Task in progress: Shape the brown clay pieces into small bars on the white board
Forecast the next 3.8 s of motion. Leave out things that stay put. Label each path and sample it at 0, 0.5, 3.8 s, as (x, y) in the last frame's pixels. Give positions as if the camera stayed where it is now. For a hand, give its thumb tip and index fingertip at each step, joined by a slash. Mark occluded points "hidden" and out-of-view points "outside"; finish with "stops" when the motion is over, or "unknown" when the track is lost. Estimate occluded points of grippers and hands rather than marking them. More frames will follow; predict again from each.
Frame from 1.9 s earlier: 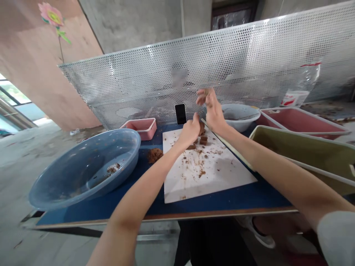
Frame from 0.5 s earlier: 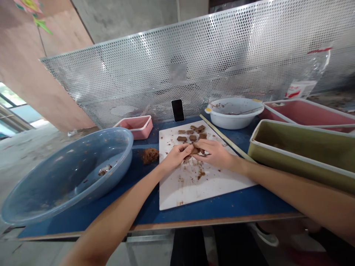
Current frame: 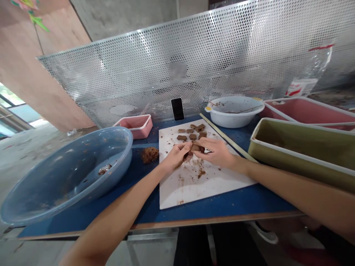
left hand: (192, 143)/(191, 154) (190, 137)/(186, 152) (168, 141)/(164, 124)
right hand: (194, 149)/(191, 148) (197, 140)/(197, 146) (161, 176)/(156, 137)

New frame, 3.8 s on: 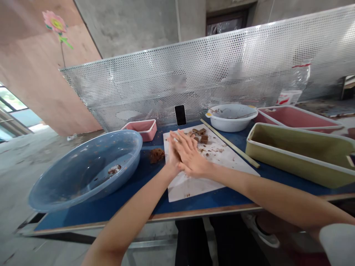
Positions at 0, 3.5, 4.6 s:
brown clay bar: hidden (189, 150) (196, 152)
left hand: (178, 139)/(173, 126) (188, 136)/(197, 136) (194, 137)/(202, 142)
right hand: (173, 168)/(168, 136) (193, 133)/(189, 129) (206, 124)/(201, 122)

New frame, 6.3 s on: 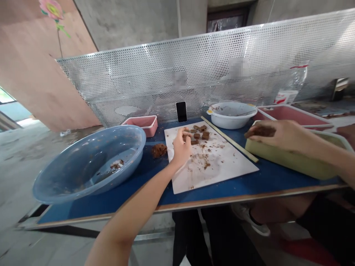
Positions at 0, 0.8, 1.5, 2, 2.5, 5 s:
left hand: (190, 137)/(190, 130) (186, 141)/(189, 137) (187, 137)/(188, 143) (184, 137)/(187, 142) stops
right hand: (238, 136)/(236, 135) (206, 165)/(207, 166) (205, 162)/(206, 165) unknown

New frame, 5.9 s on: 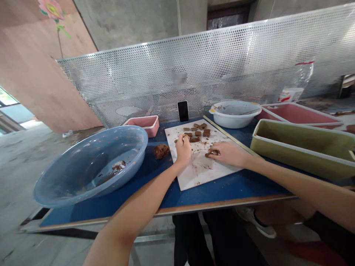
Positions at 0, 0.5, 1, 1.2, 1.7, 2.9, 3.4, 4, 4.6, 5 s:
brown clay bar: hidden hidden (189, 142) (187, 147) (192, 145) (195, 141) (194, 144) (197, 144) (196, 137) (197, 135)
left hand: (187, 134)/(188, 139) (187, 136)/(188, 140) (184, 132)/(190, 138) (180, 135)/(193, 135) (184, 134)/(196, 134) (185, 129)/(198, 129) (184, 127)/(198, 132) (186, 126)/(200, 132) (193, 129)/(197, 138) (199, 134)/(198, 140)
right hand: (207, 155)/(209, 157) (207, 156)/(208, 157) (197, 142)/(197, 148) (188, 145)/(187, 149) (193, 128)/(188, 127) (196, 120)/(191, 117) (195, 150)/(189, 142) (195, 151)/(190, 142) (200, 134)/(199, 133) (201, 132)/(200, 136)

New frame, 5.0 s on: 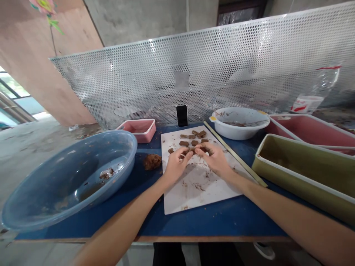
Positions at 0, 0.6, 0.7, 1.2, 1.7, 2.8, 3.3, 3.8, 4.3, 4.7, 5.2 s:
left hand: (194, 151)/(193, 155) (193, 151)/(191, 156) (193, 150)/(191, 156) (192, 149)/(190, 155) (193, 151)/(191, 157) (195, 152)/(192, 147) (194, 153)/(189, 147) (193, 152)/(189, 147) (197, 156)/(193, 150) (196, 155)/(191, 151) (197, 156)/(193, 153)
right hand: (195, 149)/(195, 151) (197, 147)/(195, 151) (196, 148)/(195, 145) (195, 152)/(196, 145) (192, 153)/(194, 146) (195, 150)/(193, 147) (195, 151)/(191, 150) (191, 157)/(190, 147) (194, 155)/(192, 148) stops

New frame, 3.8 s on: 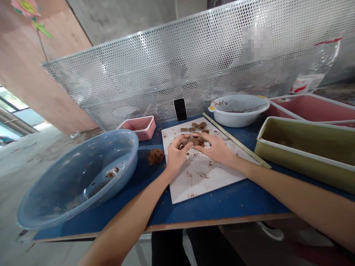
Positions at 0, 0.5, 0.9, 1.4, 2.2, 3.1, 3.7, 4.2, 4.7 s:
small brown clay piece: hidden hidden hidden hidden hidden (171, 149) (179, 154) (187, 154) (185, 155)
left hand: (194, 142)/(189, 137) (198, 145)/(194, 140) (197, 144)/(192, 141) (198, 145)/(194, 143) (180, 133)/(177, 129) (154, 132)/(151, 131) (171, 138)/(168, 134) (182, 141)/(178, 137) unknown
right hand: (193, 147)/(190, 137) (195, 145)/(193, 139) (196, 145)/(194, 140) (197, 146)/(196, 143) (200, 139)/(195, 134) (170, 146)/(173, 143) (180, 154)/(183, 155) (186, 153)/(187, 156) (182, 159)/(184, 153)

